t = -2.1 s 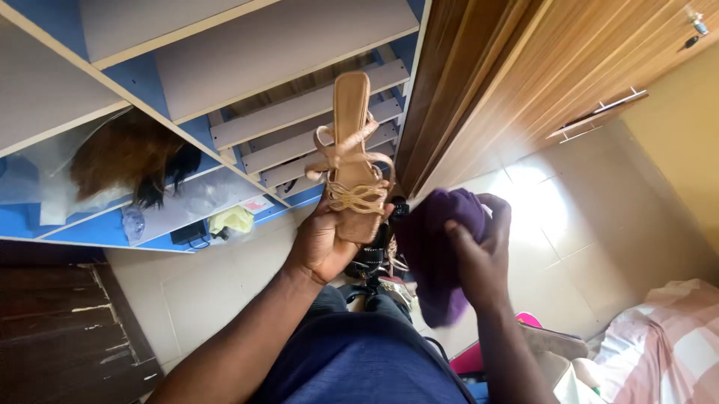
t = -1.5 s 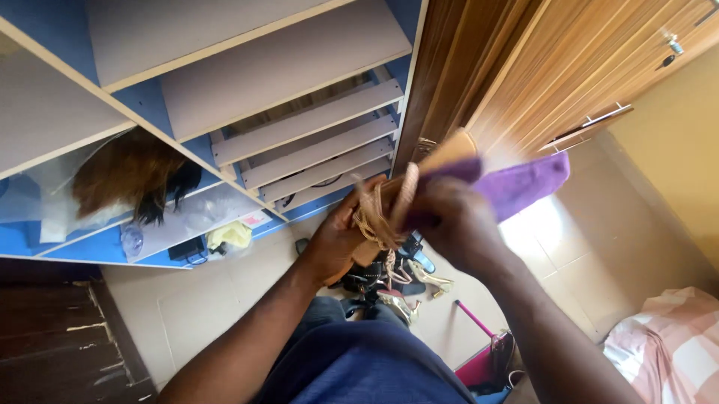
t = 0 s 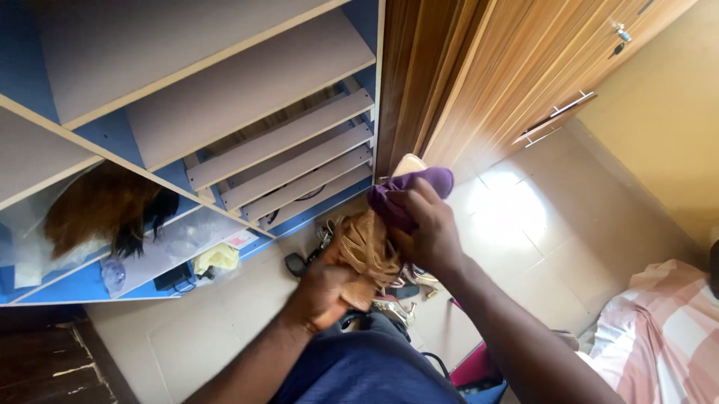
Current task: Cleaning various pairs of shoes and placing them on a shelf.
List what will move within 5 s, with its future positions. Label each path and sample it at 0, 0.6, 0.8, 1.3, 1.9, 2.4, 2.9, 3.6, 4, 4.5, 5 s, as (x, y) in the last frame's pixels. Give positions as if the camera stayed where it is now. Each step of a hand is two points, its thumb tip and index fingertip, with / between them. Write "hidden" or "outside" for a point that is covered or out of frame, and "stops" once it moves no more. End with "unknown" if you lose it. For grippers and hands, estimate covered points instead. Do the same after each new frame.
rose-gold strappy heeled sandal: (376, 236) (368, 227) (337, 208) (337, 199) (341, 246) (353, 251) (345, 251) (344, 237) (338, 241) (315, 234) (303, 236)
purple cloth: (407, 193) (426, 232) (396, 271) (387, 251) (401, 203) (410, 216) (363, 224) (365, 208) (428, 248) (365, 233) (354, 261)
left hand: (363, 275)/(372, 214) (310, 221)/(356, 199) (310, 224)/(342, 188) (298, 189)/(348, 179) (319, 205)/(372, 216) (368, 245)/(363, 200) (354, 244)/(355, 198) (354, 240)/(365, 199) (351, 247)/(353, 201) (315, 215)/(332, 202) (274, 189)/(317, 190)
right hand: (393, 206)/(391, 188) (421, 201)/(438, 188) (401, 238)/(403, 228) (352, 278)/(348, 265) (408, 185)/(406, 176) (416, 204)/(419, 194) (361, 240)/(352, 221) (357, 234)/(355, 213) (355, 230)/(352, 212) (375, 222)/(373, 207) (351, 243)/(352, 226)

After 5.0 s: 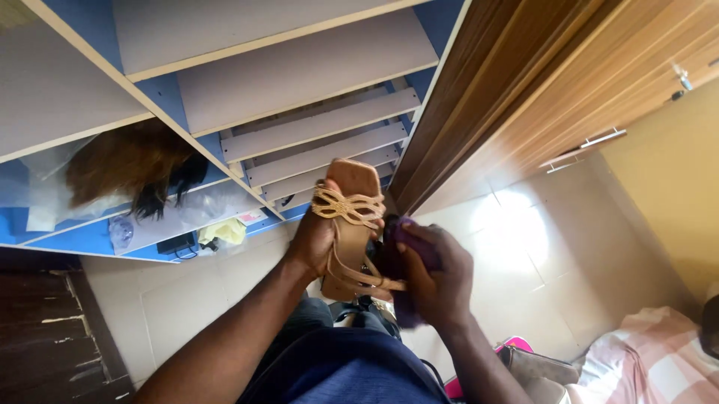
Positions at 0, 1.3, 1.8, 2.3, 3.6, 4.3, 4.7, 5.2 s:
rose-gold strappy heeled sandal: (351, 230) (354, 236) (373, 236) (409, 239) (354, 239) (381, 255) (363, 232) (367, 235)
purple cloth: (404, 264) (415, 252) (399, 247) (435, 228) (443, 261) (423, 221) (483, 216) (457, 244)
left hand: (328, 178)/(369, 184) (368, 208)/(374, 199) (380, 224)/(392, 213) (387, 216)/(418, 209) (317, 188)/(377, 189) (363, 202)/(398, 194) (347, 177)/(392, 185) (365, 235)/(386, 229)
right hand: (403, 245)/(407, 228) (404, 247)/(406, 235) (384, 252)/(395, 228) (420, 219)/(435, 225) (470, 241)/(454, 220) (435, 197)/(425, 194) (529, 189)/(542, 150) (469, 208)/(480, 194)

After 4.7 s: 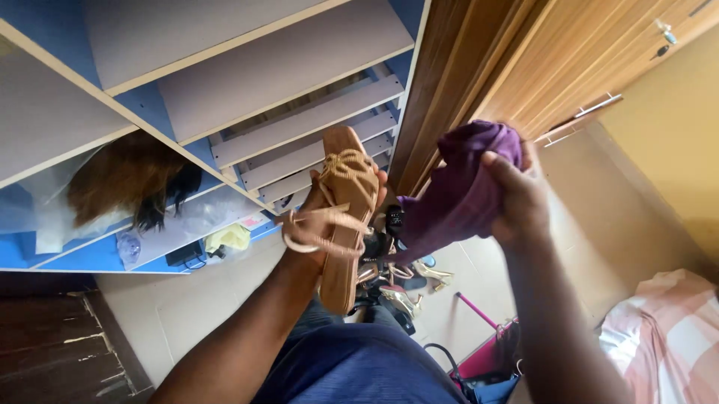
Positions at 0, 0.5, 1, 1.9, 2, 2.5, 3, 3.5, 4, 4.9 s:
rose-gold strappy heeled sandal: (346, 219) (356, 224) (373, 231) (361, 236) (364, 225) (345, 173) (353, 161) (330, 170) (332, 153) (367, 183)
purple cloth: (461, 191) (440, 223) (418, 240) (434, 243) (423, 255) (374, 247) (399, 260) (377, 235) (407, 234) (376, 208)
left hand: (325, 166)/(372, 170) (354, 224)/(374, 217) (365, 234)/(380, 225) (355, 242)/(372, 241) (353, 223)/(370, 225) (342, 168)/(364, 168) (343, 172)/(344, 151) (336, 177)/(341, 178) (325, 169)/(340, 157) (352, 198)/(374, 186)
right hand: (502, 158)/(513, 119) (448, 185)/(459, 171) (424, 209)/(435, 209) (424, 208)/(423, 186) (417, 215)/(416, 189) (374, 258)/(389, 224) (385, 276)/(384, 246) (368, 255)/(366, 234) (402, 241)/(401, 208) (371, 235)/(362, 192)

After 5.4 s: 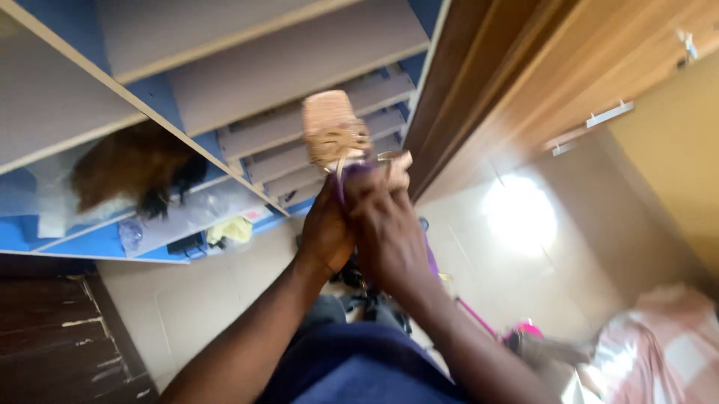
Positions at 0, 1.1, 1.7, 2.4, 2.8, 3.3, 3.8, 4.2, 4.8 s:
rose-gold strappy heeled sandal: (343, 157) (348, 183) (352, 192) (396, 201) (384, 202) (404, 220) (391, 233) (376, 214) (348, 195)
purple cloth: (359, 185) (387, 234) (424, 215) (397, 283) (421, 270) (476, 237) (465, 262) (479, 285) (452, 279)
left hand: (339, 177)/(361, 168) (366, 209)/(365, 185) (364, 178)/(369, 181) (373, 199)/(423, 207) (360, 200)/(409, 215) (383, 225)/(417, 244) (369, 253)/(408, 237) (376, 256)/(392, 239) (351, 242)/(332, 198)
right hand: (361, 230)/(341, 194) (377, 245)/(384, 222) (403, 228)/(413, 215) (387, 286)/(370, 266) (425, 265)/(439, 245) (403, 251)/(402, 231) (494, 231)/(498, 216) (482, 269)/(480, 255) (442, 287)/(447, 287)

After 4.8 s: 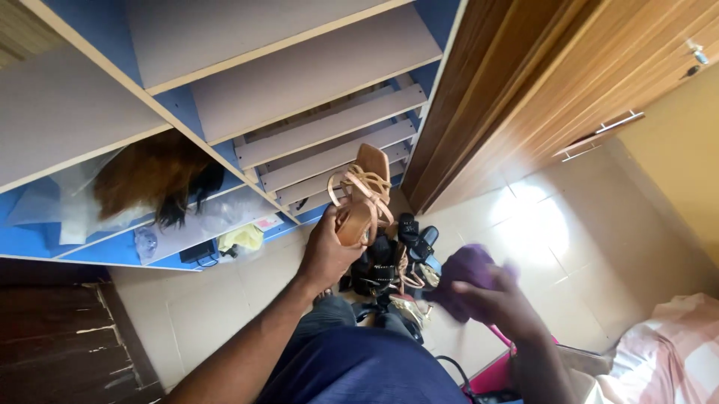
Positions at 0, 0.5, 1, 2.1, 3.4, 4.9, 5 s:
rose-gold strappy heeled sandal: (363, 196) (338, 194) (312, 149) (209, 202) (283, 222) outside outside
purple cloth: (466, 281) (406, 267) (299, 199) (158, 85) hidden outside outside
left hand: (366, 243)/(347, 200) (347, 228)/(323, 190) (300, 175)/(324, 157) (205, 193)/(215, 182) (233, 200)/(254, 198) unknown
right hand: (456, 289)/(461, 289) (421, 264)/(429, 231) (291, 223)/(311, 176) (174, 102)/(145, 91) (334, 250)/(335, 231) outside outside

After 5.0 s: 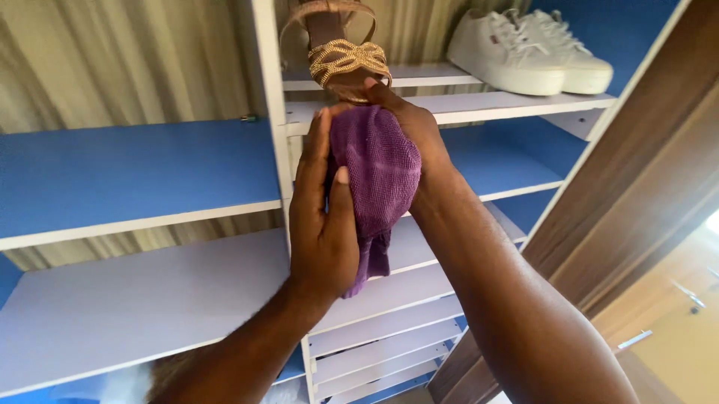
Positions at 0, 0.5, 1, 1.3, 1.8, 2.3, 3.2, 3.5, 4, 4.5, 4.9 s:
rose-gold strappy heeled sandal: (340, 50) (317, 62) (311, 76) hidden hidden hidden hidden hidden hidden hidden hidden
purple cloth: (374, 182) (349, 180) (361, 209) (367, 254) outside outside outside outside outside outside outside
rose-gold strappy heeled sandal: hidden hidden hidden hidden hidden outside outside (553, 402) (560, 394) outside (495, 382)
left hand: (339, 172)/(322, 113) (307, 152)/(301, 104) (310, 157)/(306, 114) (366, 269)/(339, 203) (455, 347)/(464, 354) outside outside outside outside outside/(482, 392) outside/(438, 362)
right hand: (374, 80)/(349, 95) (348, 76)/(322, 90) (346, 94)/(335, 141) (390, 163)/(379, 198) outside outside outside outside outside outside outside

